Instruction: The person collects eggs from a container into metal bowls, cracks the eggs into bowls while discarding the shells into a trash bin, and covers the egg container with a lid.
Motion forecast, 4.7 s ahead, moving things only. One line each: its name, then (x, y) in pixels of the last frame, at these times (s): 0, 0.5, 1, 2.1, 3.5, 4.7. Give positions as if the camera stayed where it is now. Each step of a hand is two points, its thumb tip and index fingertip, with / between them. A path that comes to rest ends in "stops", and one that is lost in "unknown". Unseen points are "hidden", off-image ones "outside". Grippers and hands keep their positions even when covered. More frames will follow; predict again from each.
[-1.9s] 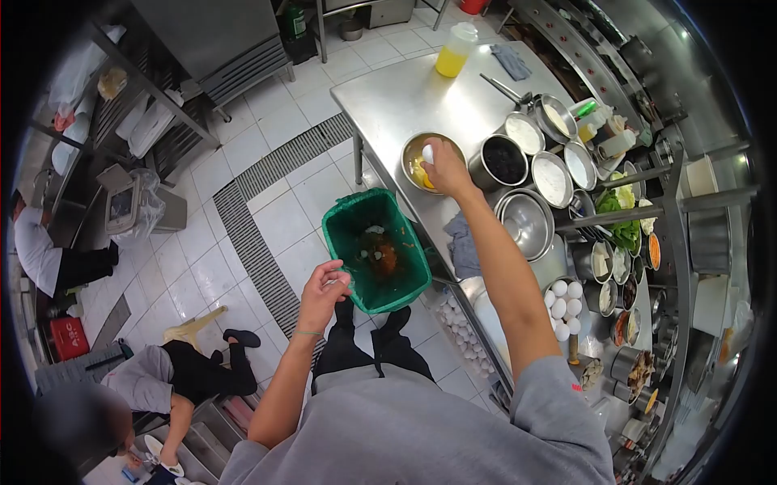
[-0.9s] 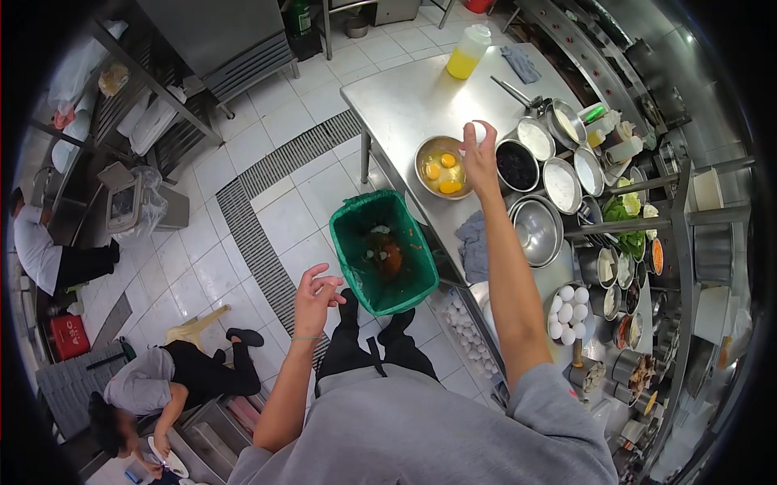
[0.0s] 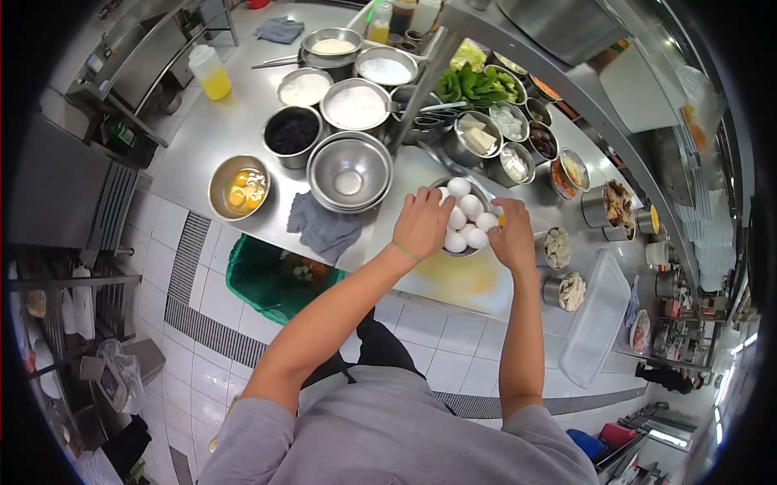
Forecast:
white egg: (487, 222) (511, 202) (432, 107) (240, 184) (217, 163) hidden
white egg: hidden (473, 200) (280, 291) (217, 352) (210, 340) (372, 210)
left hand: (442, 223)/(450, 201) (468, 214)/(474, 197) (288, 300)/(273, 281) (222, 357)/(212, 346) (213, 345)/(202, 334) (322, 285)/(298, 248)
right hand: (493, 224)/(495, 202) (506, 211)/(508, 191) (439, 96)/(432, 99) (239, 193)/(237, 175) (209, 176)/(218, 152) (368, 218)/(371, 189)

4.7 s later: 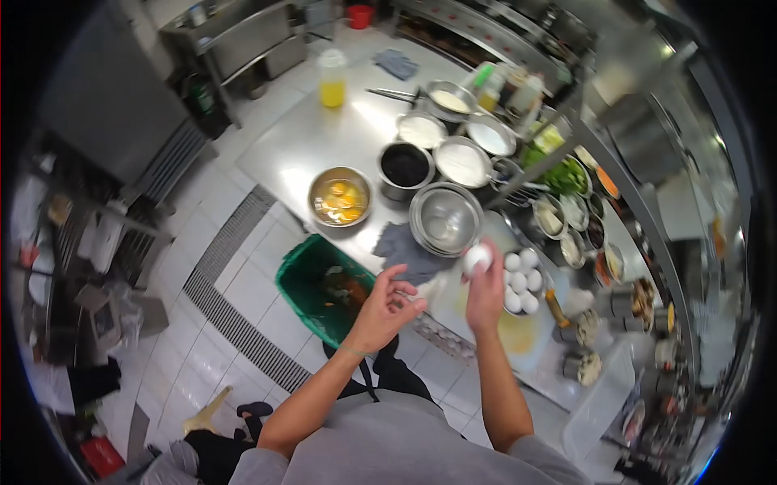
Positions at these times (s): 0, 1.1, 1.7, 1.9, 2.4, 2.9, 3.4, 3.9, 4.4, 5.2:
white egg: (478, 258) (526, 194) (341, 185) (341, 185) (340, 186) (346, 164) (363, 165) (326, 289) hidden hidden
white egg: hidden hidden hidden hidden hidden hidden (526, 301) (526, 301) (537, 302) (545, 193)
left hand: (419, 308)/(402, 271) (300, 337)/(285, 321) (280, 378)/(275, 370) (278, 382)/(274, 375) (282, 367)/(275, 358) (285, 353)/(277, 341) (338, 156)/(331, 139) (322, 243)/(322, 233) (506, 282)/(509, 272) (442, 254)/(427, 232)
right hand: (475, 264)/(480, 241) (526, 186)/(524, 183) (342, 194)/(342, 179) (340, 194)/(343, 180) (336, 193)/(343, 178) (334, 171)/(350, 159) (352, 161)/(356, 156) (318, 291)/(327, 268) (531, 311)/(543, 296) (540, 181)/(536, 181)

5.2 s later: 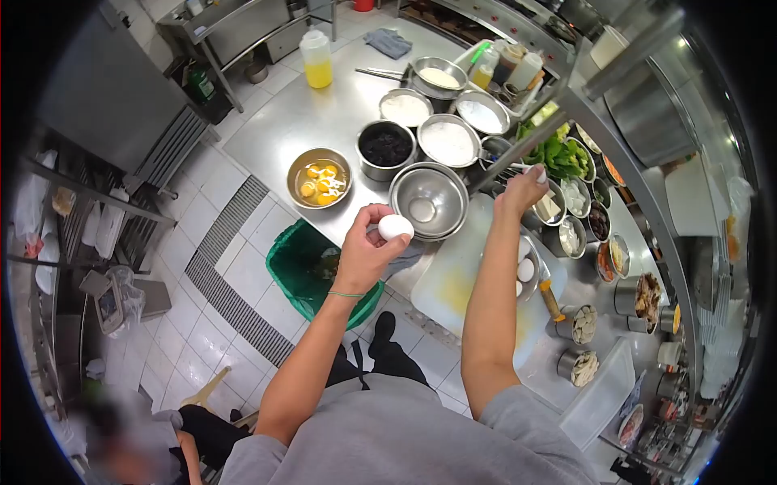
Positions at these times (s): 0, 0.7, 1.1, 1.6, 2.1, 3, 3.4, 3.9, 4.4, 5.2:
white egg: (538, 175) (328, 166) (308, 168) (312, 167) (308, 163) (286, 259) hidden hidden hidden hidden
white egg: (395, 228) (294, 261) (264, 265) (233, 270) (231, 316) (240, 290) (359, 260) (523, 164) (521, 170) (324, 170)
left hand: (408, 238)/(394, 214) (304, 261)/(294, 243) (311, 84)/(297, 56) (237, 277)/(237, 250) (236, 323)/(235, 297) (251, 293)/(236, 280) (363, 276)/(342, 241) (339, 310)/(332, 290) (306, 301)/(301, 283) (242, 320)/(246, 311)
right hand: (534, 162)/(529, 162) (326, 175)/(335, 151) (310, 179)/(313, 156) (314, 175)/(318, 155) (304, 172)/(317, 156) (287, 271)/(287, 242) (365, 271)/(367, 241) (532, 159)/(522, 160) (533, 161)/(518, 164) (323, 179)/(326, 162)

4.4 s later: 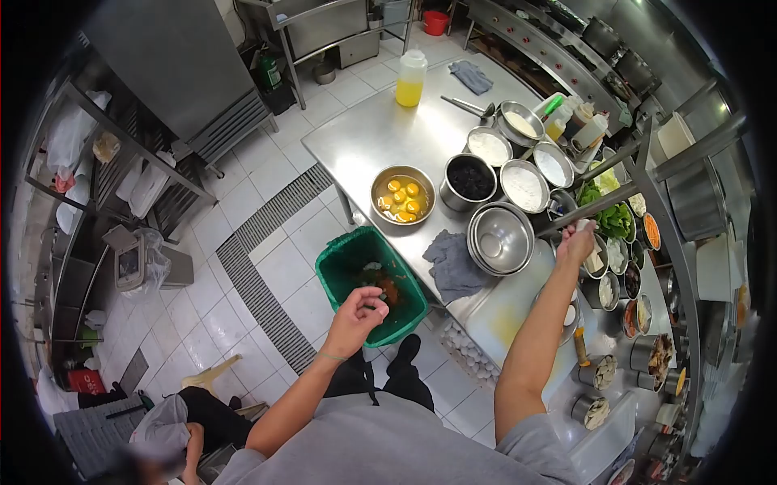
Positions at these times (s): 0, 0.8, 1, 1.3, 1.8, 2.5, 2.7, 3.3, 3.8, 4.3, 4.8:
white egg: (583, 226) (409, 188) (406, 187) (409, 178) (431, 193) hidden hidden hidden hidden hidden hidden
white egg: hidden hidden hidden hidden (569, 292) (569, 292) (570, 293) (595, 227) (575, 226) (438, 186) (410, 193)
white egg: hidden hidden hidden hidden hidden hidden (548, 319) (506, 333) (388, 323) (333, 318) (315, 319)
left hand: (382, 311)/(378, 293) (306, 318)/(308, 309) (307, 313)/(310, 305) (309, 306)/(312, 298) (316, 305)/(318, 297) (538, 326)/(540, 309) (554, 341)/(557, 323) (509, 343)/(509, 326) (396, 328)/(385, 313) (341, 322)/(329, 308) (322, 322)/(312, 310)
right hand: (594, 219)/(581, 219) (406, 196)/(411, 181) (402, 195)/(410, 180) (400, 186)/(415, 173) (411, 192)/(425, 182) (561, 313)/(570, 297) (569, 306)/(571, 287) (593, 218)/(588, 216) (587, 216)/(577, 217) (430, 193)/(443, 174) (404, 201)/(414, 186)

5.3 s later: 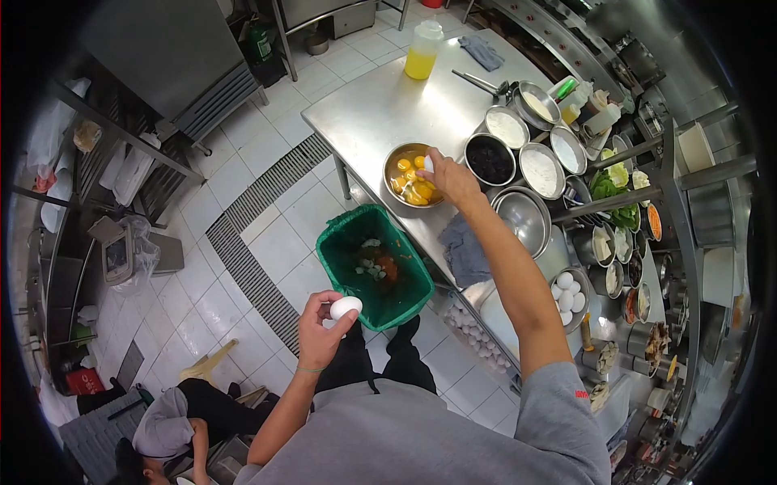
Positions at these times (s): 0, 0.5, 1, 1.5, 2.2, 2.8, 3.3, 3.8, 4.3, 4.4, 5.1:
white egg: (429, 164) (457, 141) (381, 267) hidden hidden hidden hidden hidden hidden hidden hidden
white egg: (346, 308) (339, 303) (334, 286) (570, 254) (598, 215) (430, 162) (425, 152) (445, 192) hidden hidden hidden
deep steel bowl of eggs: (710, 204) (710, 204) (710, 204) (710, 204) (710, 204) (710, 204) (710, 204) (710, 204) (710, 204) (710, 204) (702, 264)
left hand: (354, 313)/(340, 298) (347, 307)/(331, 289) (347, 291)/(324, 263) (486, 305)/(476, 258) (381, 314)/(372, 289) (320, 312)/(310, 291) (292, 310)/(282, 293) (298, 298)/(290, 279) (395, 279)/(390, 252) (444, 286)/(442, 258) (679, 287)/(665, 259)
right hand: (420, 172)/(434, 156) (440, 149)/(457, 129) (370, 290)/(376, 258) (566, 257)/(568, 244) (608, 209)/(597, 208) (427, 168)/(437, 149) (415, 160)/(431, 149) (424, 194)/(442, 178) (414, 292)/(425, 265) (504, 295)/(519, 274) (695, 320)/(707, 316)

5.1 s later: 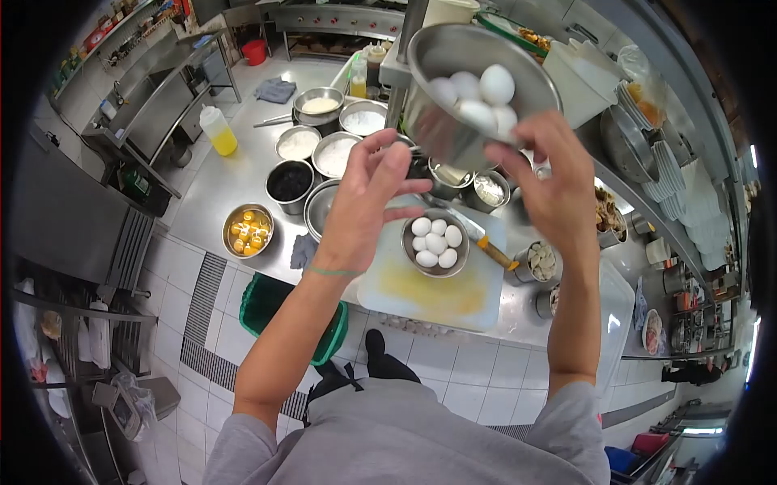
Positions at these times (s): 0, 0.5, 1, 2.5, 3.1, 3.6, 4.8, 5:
deep steel bowl of eggs: (478, 97) (383, 284) (391, 282) stops
stained white egg: (476, 118) (379, 310) (381, 305) (410, 143) (338, 181) (249, 216) (240, 226) (254, 314)
left hand: (396, 155)/(398, 142) (363, 308)/(344, 284) (368, 296)/(359, 279) (288, 339)/(281, 327) (259, 350)/(255, 342) (241, 375)/(238, 368) (222, 365)/(219, 358) (211, 353)/(206, 345)
right hand: (494, 159)/(513, 137) (393, 327)/(392, 317) (390, 305)/(378, 295) (415, 131)/(407, 133) (325, 180)/(339, 167) (250, 223)/(247, 208) (230, 238)/(234, 221) (254, 321)/(249, 301)

